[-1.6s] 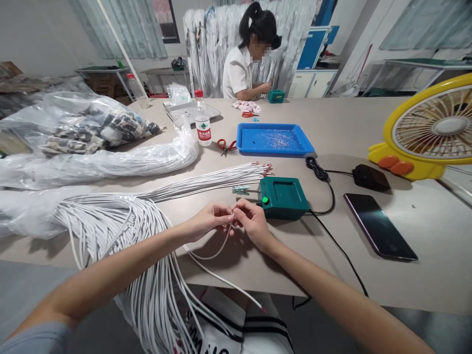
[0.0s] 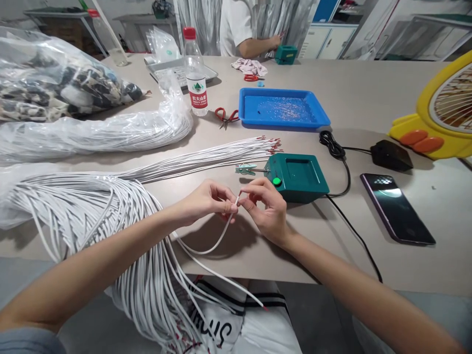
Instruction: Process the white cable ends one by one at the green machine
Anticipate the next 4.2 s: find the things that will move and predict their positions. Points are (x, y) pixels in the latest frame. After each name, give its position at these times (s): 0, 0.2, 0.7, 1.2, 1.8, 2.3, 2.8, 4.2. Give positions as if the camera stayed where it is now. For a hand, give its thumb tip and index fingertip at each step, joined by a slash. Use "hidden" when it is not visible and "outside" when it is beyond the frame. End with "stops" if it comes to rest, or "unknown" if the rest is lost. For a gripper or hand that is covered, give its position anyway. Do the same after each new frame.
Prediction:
right hand: (241, 199)/(239, 192) (241, 198)/(239, 193) (241, 198)/(243, 196) (243, 201)/(240, 186) (251, 198)/(245, 196) (242, 195)/(244, 202) (245, 195)/(241, 190) (240, 198)/(240, 188)

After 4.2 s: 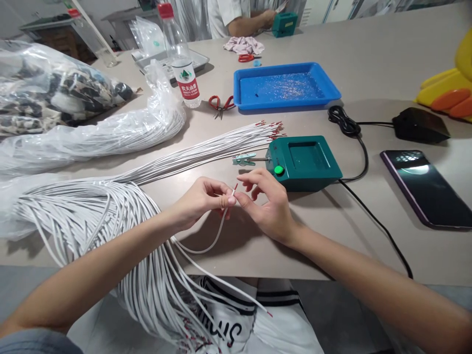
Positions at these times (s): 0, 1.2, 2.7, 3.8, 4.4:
white cable with red wire tip: (209, 249) (210, 247) (207, 247) (207, 248) (199, 247)
left hand: (239, 200)/(232, 204) (243, 198)/(233, 203) (240, 194)/(233, 199) (246, 196)/(238, 201) (229, 186)/(231, 191)
right hand: (236, 192)/(235, 181) (237, 190)/(236, 185) (243, 184)/(239, 178) (235, 187)/(238, 193) (236, 188)/(237, 190)

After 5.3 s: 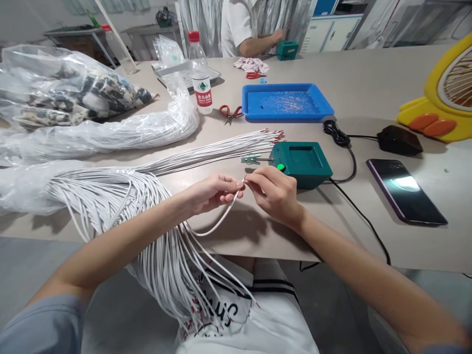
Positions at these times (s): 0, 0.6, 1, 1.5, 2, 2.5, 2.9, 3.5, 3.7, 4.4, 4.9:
white cable with red wire tip: (212, 229) (213, 220) (218, 220) (216, 219) (215, 219) (212, 219) (206, 223) (203, 228) (202, 232) hidden hidden
white cable with red wire tip: hidden hidden hidden hidden hidden hidden hidden hidden hidden (215, 158) (232, 180)
left hand: (246, 185)/(242, 193) (232, 167)/(232, 171) (235, 167)/(237, 159) (237, 168)/(239, 162) (237, 169)/(238, 163) (235, 163)/(234, 156) (238, 167)/(241, 150) (241, 176)/(250, 161) (239, 204)/(264, 174) (205, 161)/(207, 166) (239, 182)/(230, 202)
right hand: (250, 182)/(244, 182) (253, 172)/(250, 176) (258, 165)/(262, 158) (256, 164)/(260, 163) (251, 167)/(256, 165) (264, 149)/(251, 144) (233, 168)/(234, 168) (237, 167)/(238, 176) (259, 152)/(256, 168) (236, 174)/(235, 187) (232, 181)/(240, 196)

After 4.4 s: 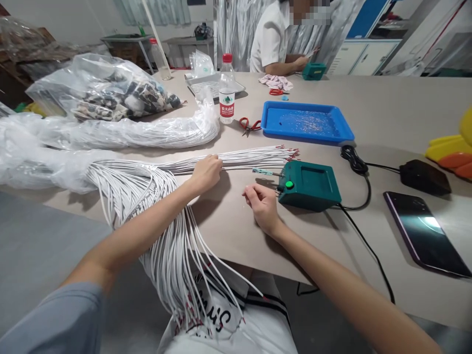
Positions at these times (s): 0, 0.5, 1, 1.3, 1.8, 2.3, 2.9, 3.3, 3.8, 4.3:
white cable with red wire tip: (229, 167) (243, 192) (223, 228) (226, 233) stops
left hand: (219, 168)/(220, 173) (249, 196)/(238, 211) (257, 193)/(250, 204) (255, 194)/(256, 195) (255, 191)/(252, 194) (255, 190)/(250, 194) (254, 194)/(246, 193) stops
right hand: (246, 186)/(244, 198) (241, 192)/(247, 207) (265, 178)/(255, 179) (257, 179)/(250, 183) (253, 186)/(254, 173) (256, 183)/(256, 175) (252, 186)/(251, 176) (252, 185)/(249, 179) (252, 187)/(253, 187) (251, 182)/(250, 188)

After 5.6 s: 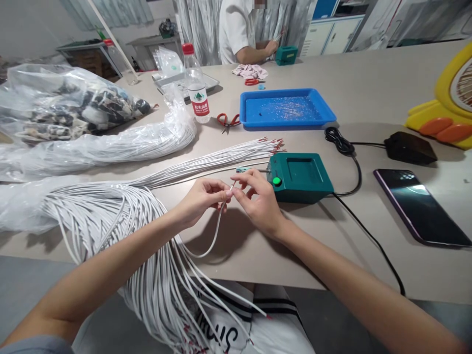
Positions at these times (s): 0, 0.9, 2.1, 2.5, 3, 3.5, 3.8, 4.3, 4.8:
white cable with red wire tip: (209, 250) (207, 248) (196, 241) (190, 238) (193, 242) (201, 248) stops
right hand: (233, 189)/(229, 180) (237, 187)/(234, 186) (240, 190)/(237, 196) (244, 187)/(240, 187) (244, 187)/(233, 177) (236, 183)/(235, 187) (236, 183)/(237, 190) (235, 189)/(237, 192) (240, 183)/(234, 180)

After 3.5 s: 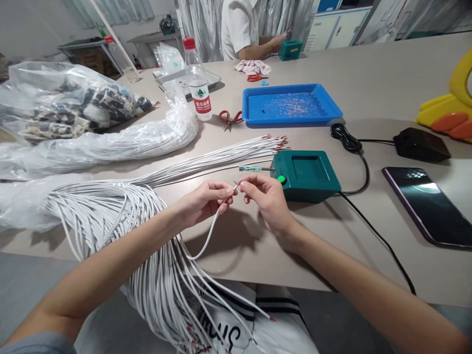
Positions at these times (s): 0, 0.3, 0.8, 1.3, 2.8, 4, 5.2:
right hand: (239, 182)/(238, 186) (239, 182)/(240, 189) (237, 187)/(240, 191) (243, 181)/(237, 179) (243, 193)/(233, 185) (236, 187)/(236, 193) (237, 187)/(235, 193)

